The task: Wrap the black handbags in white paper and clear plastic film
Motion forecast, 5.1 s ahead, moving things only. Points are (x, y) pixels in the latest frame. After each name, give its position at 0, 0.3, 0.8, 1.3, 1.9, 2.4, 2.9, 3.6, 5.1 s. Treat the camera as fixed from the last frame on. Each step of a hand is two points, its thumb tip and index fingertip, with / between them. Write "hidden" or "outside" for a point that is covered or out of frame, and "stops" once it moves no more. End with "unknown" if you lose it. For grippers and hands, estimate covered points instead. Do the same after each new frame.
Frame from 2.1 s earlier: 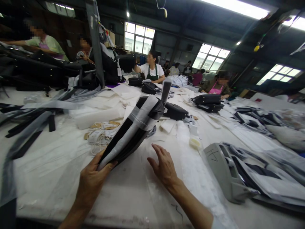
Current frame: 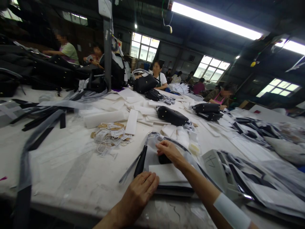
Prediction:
black handbag with white paper wrapping: (168, 169) (166, 168) (165, 167) (168, 173) (170, 164) (173, 164) (174, 168) stops
clear plastic film strip: (152, 149) (152, 149) (152, 149) (154, 160) (151, 168) (157, 170) (155, 180) (153, 175) (155, 176)
left hand: (152, 189)/(160, 179) (152, 189)/(160, 179) (152, 189)/(159, 179) (151, 188)/(159, 178) (153, 189)/(158, 183) (151, 186)/(158, 174) (150, 181)/(159, 173) (150, 183)/(158, 176) (147, 183)/(155, 172)
right hand: (156, 144)/(159, 147) (151, 141)/(159, 146) (153, 142)/(155, 142) (157, 165)/(156, 154) (154, 193)/(148, 174) (163, 187)/(155, 187) outside/(154, 220) outside (161, 183)/(157, 182)

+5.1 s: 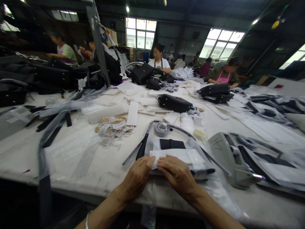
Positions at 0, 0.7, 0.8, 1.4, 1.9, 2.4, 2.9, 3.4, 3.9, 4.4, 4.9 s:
clear plastic film strip: (154, 162) (155, 167) (154, 167) (150, 180) (153, 178) (156, 169) (155, 166) (152, 180) (154, 180) (157, 164) (157, 158)
left hand: (148, 168)/(155, 159) (148, 170)/(157, 165) (149, 171)/(157, 164) (150, 169)/(157, 167) (148, 168)/(156, 165) (152, 172)/(158, 166) (153, 175)/(155, 168) (154, 173)/(160, 170) (153, 170)/(158, 170) (152, 173)/(159, 169) (152, 161)/(154, 167)
right hand: (162, 168)/(158, 167) (160, 176)/(155, 174) (160, 177)/(155, 175) (147, 218)/(143, 203) (158, 211)/(149, 214) (158, 166)/(158, 168) (161, 168)/(161, 171) (159, 192)/(157, 185) (164, 204)/(153, 206) (161, 172)/(160, 175) (158, 156)/(158, 159)

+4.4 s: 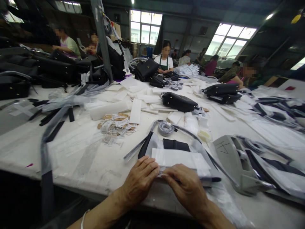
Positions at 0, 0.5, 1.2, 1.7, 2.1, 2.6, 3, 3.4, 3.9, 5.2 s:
black handbag with white paper wrapping: (175, 155) (177, 147) (180, 148) (181, 159) (187, 160) (185, 161) (182, 161) (171, 162) (169, 159) (182, 158)
clear plastic film strip: (161, 165) (160, 160) (162, 158) (161, 156) (160, 154) (159, 153) (161, 156) (160, 157) (159, 162) (159, 158)
piece of clear tape: hidden hidden hidden hidden hidden (274, 172) (261, 203) (169, 164) (159, 158) hidden
left hand: (155, 175)/(162, 171) (155, 162)/(157, 169) (166, 175)/(168, 167) (162, 174)/(168, 164) (157, 173)/(167, 165) (152, 172)/(166, 165) (154, 173)/(166, 165) (158, 174)/(166, 165) (161, 175)/(167, 164) (194, 184)/(189, 152)
right hand: (165, 175)/(164, 178) (161, 157)/(162, 160) (163, 156)/(162, 157) (179, 148)/(178, 147) (272, 172)/(275, 181) (274, 171)/(275, 176) (259, 199)/(266, 212) (174, 168)/(175, 168) (161, 164)/(161, 158) (202, 187)/(194, 148)

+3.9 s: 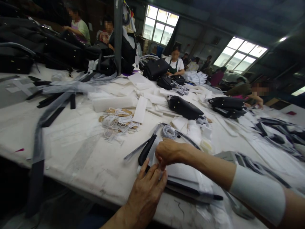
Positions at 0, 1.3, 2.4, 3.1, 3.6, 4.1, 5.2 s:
black handbag with white paper wrapping: (176, 170) (178, 165) (183, 167) (177, 165) (171, 163) (173, 173) (173, 173)
hang tag with string: hidden hidden hidden hidden (114, 128) (100, 140) (160, 173)
left hand: (163, 184)/(169, 173) (193, 198)/(192, 162) (174, 174)/(175, 164) (104, 136)/(105, 138) (118, 129)/(115, 127) (108, 116)/(112, 125) (171, 152)/(175, 156)
right hand: (161, 171)/(162, 164) (202, 203)/(197, 159) unknown

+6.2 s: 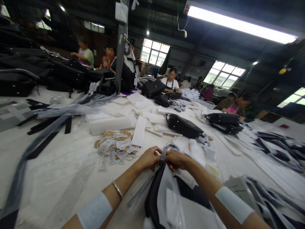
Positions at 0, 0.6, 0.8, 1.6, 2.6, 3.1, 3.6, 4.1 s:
black handbag with white paper wrapping: (183, 204) (181, 198) (181, 198) (181, 198) (181, 198) (181, 198) (188, 205) (187, 196)
clear plastic film strip: (174, 209) (174, 209) (174, 209) (174, 209) (174, 209) (174, 209) (169, 212) hidden
hang tag with string: (181, 184) (176, 177) (173, 173) (152, 156) (148, 148) (146, 184) hidden hidden
left hand: (163, 159)/(161, 157) (154, 155)/(154, 157) (156, 157)/(155, 158) (154, 145)/(154, 150) (147, 150)/(145, 150) (159, 160)/(152, 169) (178, 157)/(176, 152) (171, 144)/(171, 145)

